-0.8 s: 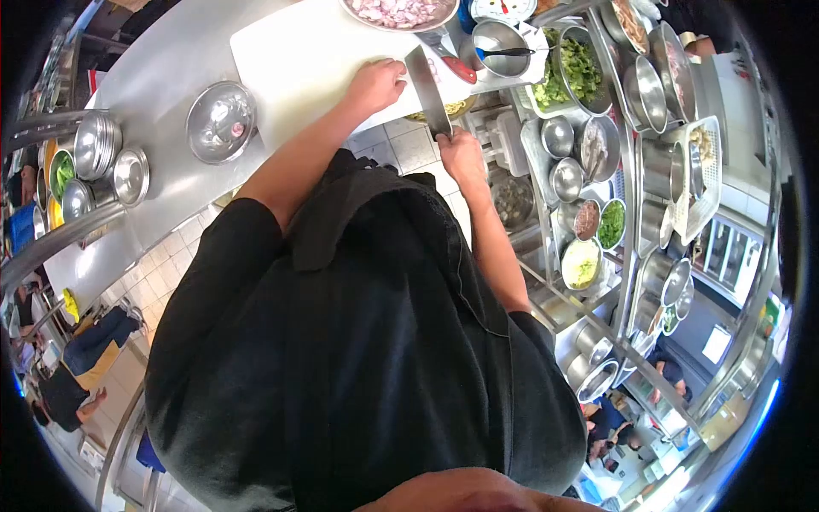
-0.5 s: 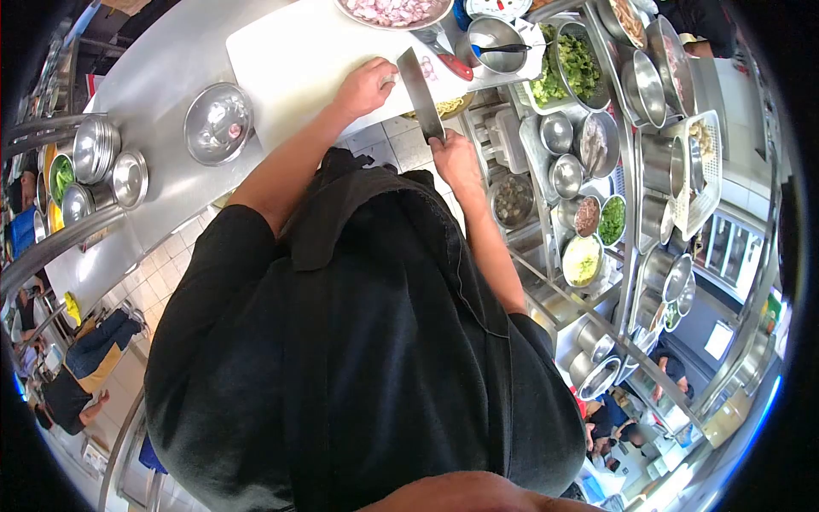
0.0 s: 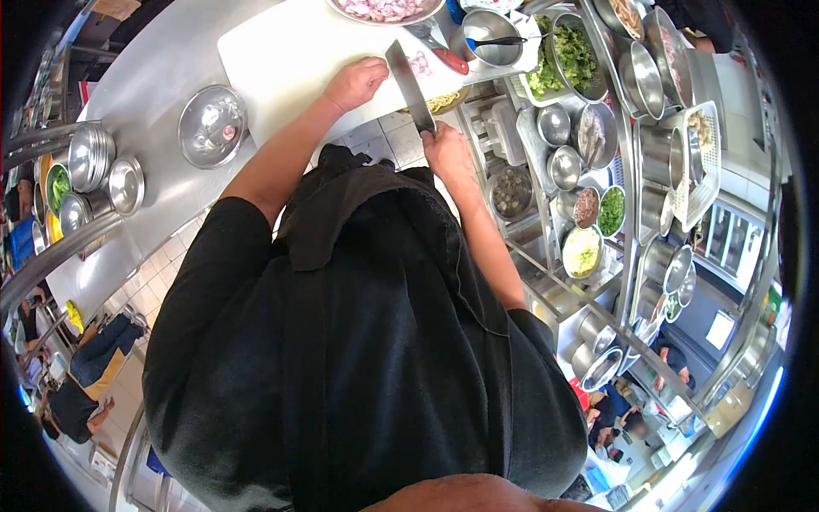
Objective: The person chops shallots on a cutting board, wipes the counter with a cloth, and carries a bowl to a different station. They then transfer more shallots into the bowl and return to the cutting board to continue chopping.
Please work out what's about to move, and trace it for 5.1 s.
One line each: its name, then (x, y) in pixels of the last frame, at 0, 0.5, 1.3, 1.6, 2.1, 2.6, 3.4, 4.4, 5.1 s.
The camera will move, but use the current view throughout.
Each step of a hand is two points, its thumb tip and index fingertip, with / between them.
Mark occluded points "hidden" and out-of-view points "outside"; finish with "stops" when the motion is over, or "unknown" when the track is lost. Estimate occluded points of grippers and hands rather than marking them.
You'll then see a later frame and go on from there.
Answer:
steel cleaver: (411, 90) (407, 89) (401, 87) (408, 91) (404, 84) (396, 97) (417, 87) (404, 91) (405, 91)
peeled shallot: (229, 131) (229, 131) (229, 131) (229, 131) (229, 131) (264, 105) (348, 79) (379, 82) (375, 85)
left hand: (385, 77)/(386, 74) (383, 76)/(386, 72) (381, 75)/(385, 72) (382, 75)/(384, 73) (384, 76)/(386, 72) (266, 105)/(265, 97) (359, 82)/(351, 72) (379, 84)/(379, 81) (379, 85)/(378, 81)

